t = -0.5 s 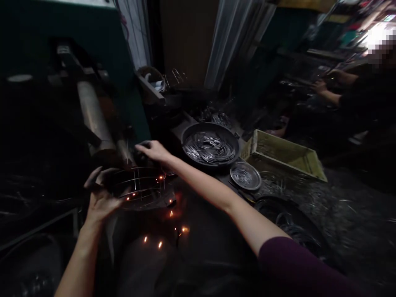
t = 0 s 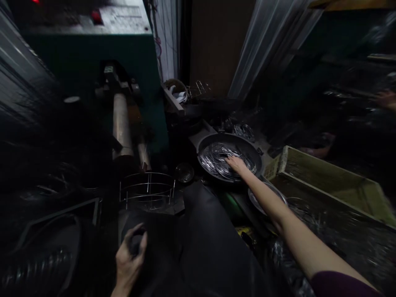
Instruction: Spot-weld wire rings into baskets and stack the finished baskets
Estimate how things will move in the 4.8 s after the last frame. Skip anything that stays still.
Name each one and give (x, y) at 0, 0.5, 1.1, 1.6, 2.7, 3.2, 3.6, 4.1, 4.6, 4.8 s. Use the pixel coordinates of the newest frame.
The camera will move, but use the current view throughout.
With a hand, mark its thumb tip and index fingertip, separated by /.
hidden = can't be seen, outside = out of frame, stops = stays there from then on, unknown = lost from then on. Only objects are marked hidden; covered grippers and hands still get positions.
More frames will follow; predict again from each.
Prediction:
round wire basket: (147, 191) (147, 191) (147, 191) (146, 191) (143, 191) (143, 192) (144, 194) (146, 207) (180, 245) (162, 239)
curved handle wire: hidden hidden hidden hidden hidden hidden hidden (146, 171) (159, 191) (154, 193)
curved handle wire: hidden (212, 127) (188, 166) (146, 154) (139, 174) (146, 174) (144, 175) (157, 171) (160, 186) (154, 189)
left hand: (144, 236)/(139, 226) (205, 185)/(207, 175) (149, 209)/(141, 192) (132, 195)/(111, 181) (126, 190)/(104, 174) (127, 191)/(106, 176) (127, 190)/(105, 175) (140, 210)/(124, 197) (136, 240)/(100, 215) (122, 235)/(130, 218)
right hand: (229, 162)/(224, 161) (217, 141)/(217, 143) (184, 167)/(186, 172) (138, 158)/(140, 154) (134, 158)/(138, 158) (136, 157)/(137, 154) (137, 158)/(138, 155) (152, 154)/(153, 155) (184, 205)/(175, 197) (177, 187)/(169, 183)

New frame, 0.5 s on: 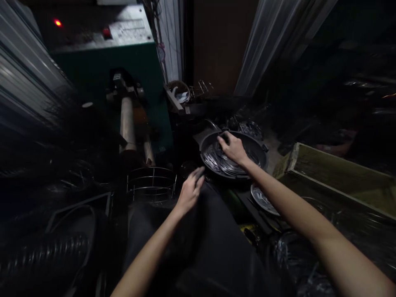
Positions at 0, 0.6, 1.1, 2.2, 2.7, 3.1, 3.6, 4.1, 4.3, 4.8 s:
round wire basket: (152, 184) (152, 184) (151, 183) (149, 184) (149, 185) (149, 186) (151, 198) (179, 231) (164, 224) (178, 226)
curved handle wire: hidden hidden hidden hidden hidden hidden (151, 166) (161, 183) (157, 184) (162, 183)
curved handle wire: (212, 125) (189, 161) (151, 150) (146, 168) (151, 168) (150, 169) (160, 166) (163, 178) (157, 180) (165, 182)
left hand: (204, 178)/(207, 170) (153, 198)/(146, 183) (139, 187)/(122, 174) (134, 182)/(116, 168) (136, 183)/(117, 169) (135, 182)/(117, 169) (146, 200)/(132, 187) (141, 222)/(113, 199) (130, 216)/(137, 204) (165, 197)/(170, 194)
right hand: (217, 138)/(217, 140) (185, 161)/(187, 167) (144, 154)/(146, 151) (141, 154)/(145, 155) (143, 153)/(144, 151) (144, 154)/(144, 151) (156, 151)/(157, 152) (184, 196)/(175, 188) (178, 180)/(172, 177) (161, 173)/(160, 171)

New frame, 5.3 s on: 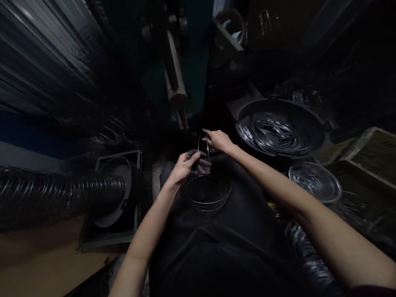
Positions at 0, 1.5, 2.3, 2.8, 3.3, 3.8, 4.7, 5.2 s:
round wire basket: (208, 188) (192, 155) (197, 175) (202, 179) (202, 178) (203, 176) (204, 181) (206, 179)
curved handle wire: (199, 145) (190, 118) (195, 127) (197, 137) (207, 130) (201, 133) (202, 138) (203, 135)
curved handle wire: (207, 147) (196, 114) (203, 125) (204, 136) (214, 130) (209, 132) stops
left hand: (202, 152)/(204, 157) (190, 160)/(179, 148) (195, 181)/(197, 166) (204, 187)/(207, 173) (200, 136)/(205, 126) (187, 139)/(193, 133) (196, 141)/(196, 132) (199, 184)/(196, 167)
right hand: (204, 138)/(203, 130) (185, 129)/(191, 128) (197, 134)/(200, 139) (197, 153)/(202, 159) (215, 141)/(212, 150) (210, 145)/(208, 156) (200, 168)/(204, 169) (200, 162)/(203, 160)

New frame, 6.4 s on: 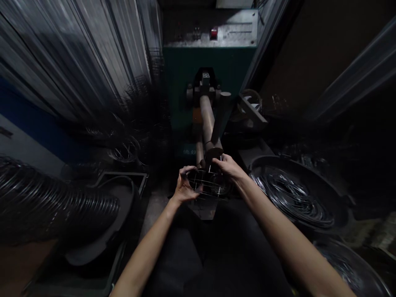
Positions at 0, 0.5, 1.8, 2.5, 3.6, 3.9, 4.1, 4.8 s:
round wire basket: (207, 182) (206, 182) (200, 182) (205, 186) outside outside outside outside
curved handle wire: (212, 163) hidden hidden (218, 160) (224, 207) (224, 213) (224, 211) (214, 205)
curved handle wire: (221, 158) hidden hidden (222, 160) (226, 205) (226, 211) (225, 209) (215, 203)
left hand: (202, 184)/(192, 168) (200, 182)/(191, 165) (191, 180)/(185, 166) (196, 190)/(192, 170) (202, 206)/(202, 211) (205, 213)/(205, 211) (197, 210)/(205, 204) (197, 209)/(206, 201)
right hand: (207, 157)/(212, 157) (206, 157)/(210, 157) (205, 153)/(208, 153) (223, 142)/(221, 145) (263, 241)/(253, 233) (251, 239)/(250, 243) (246, 228)/(242, 226) (235, 217)/(221, 201)

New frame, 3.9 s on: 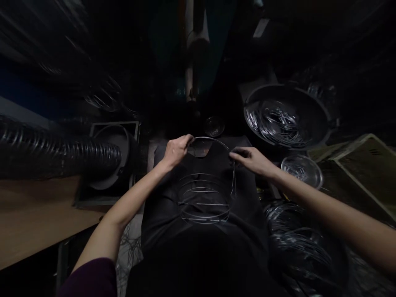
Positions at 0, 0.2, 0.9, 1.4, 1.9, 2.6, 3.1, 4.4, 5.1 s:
round wire basket: (204, 195) (203, 194) (205, 193) (202, 189) (202, 178) (204, 177) (200, 175) (189, 157) (194, 136)
curved handle wire: (209, 139) (209, 139) (201, 137) (196, 114) (194, 100) (196, 98) (194, 98) (218, 86) (222, 112)
curved handle wire: (210, 138) (211, 137) (202, 135) (198, 112) (195, 99) (197, 97) (195, 97) (221, 88) (223, 119)
left hand: (191, 141)/(192, 141) (185, 142)/(193, 136) (185, 142)/(194, 135) (180, 119)/(189, 112) (178, 104)/(182, 107) (183, 102)/(181, 109) (180, 102)/(179, 109) (165, 147)/(169, 150) (170, 124)/(171, 127)
right hand: (229, 154)/(229, 159) (226, 148)/(224, 149) (220, 143)/(208, 132) (216, 121)/(203, 110) (215, 107)/(202, 98) (208, 103)/(206, 100) (205, 100)/(206, 103) (255, 124)/(241, 125) (293, 160)/(290, 165)

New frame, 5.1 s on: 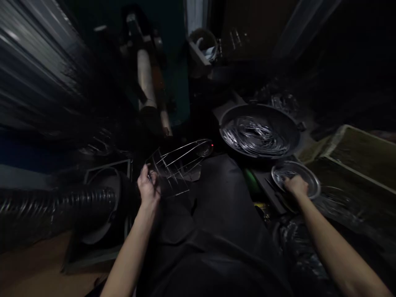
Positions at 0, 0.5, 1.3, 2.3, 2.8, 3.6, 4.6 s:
round wire basket: (173, 169) (159, 161) (151, 160) (147, 160) (148, 171) (165, 168) (147, 165)
curved handle wire: (193, 144) (178, 139) (166, 140) (159, 136) (167, 139) (178, 144) (166, 144)
curved handle wire: (196, 148) (182, 145) (170, 145) (164, 143) (171, 145) (183, 148) (170, 149)
small metal piece: hidden (206, 153) (164, 141) hidden hidden hidden hidden
left hand: (147, 164)/(151, 165) (139, 162)/(143, 158) (129, 163)/(133, 158) (123, 158)/(129, 154) (147, 180)/(148, 173) (146, 173)/(154, 179) (145, 167)/(147, 166)
right hand: (280, 169)/(281, 174) (204, 151)/(206, 153) (163, 142)/(169, 143) (174, 143)/(178, 146) (155, 159)/(154, 160) (248, 173)/(245, 170) (240, 154)/(241, 154)

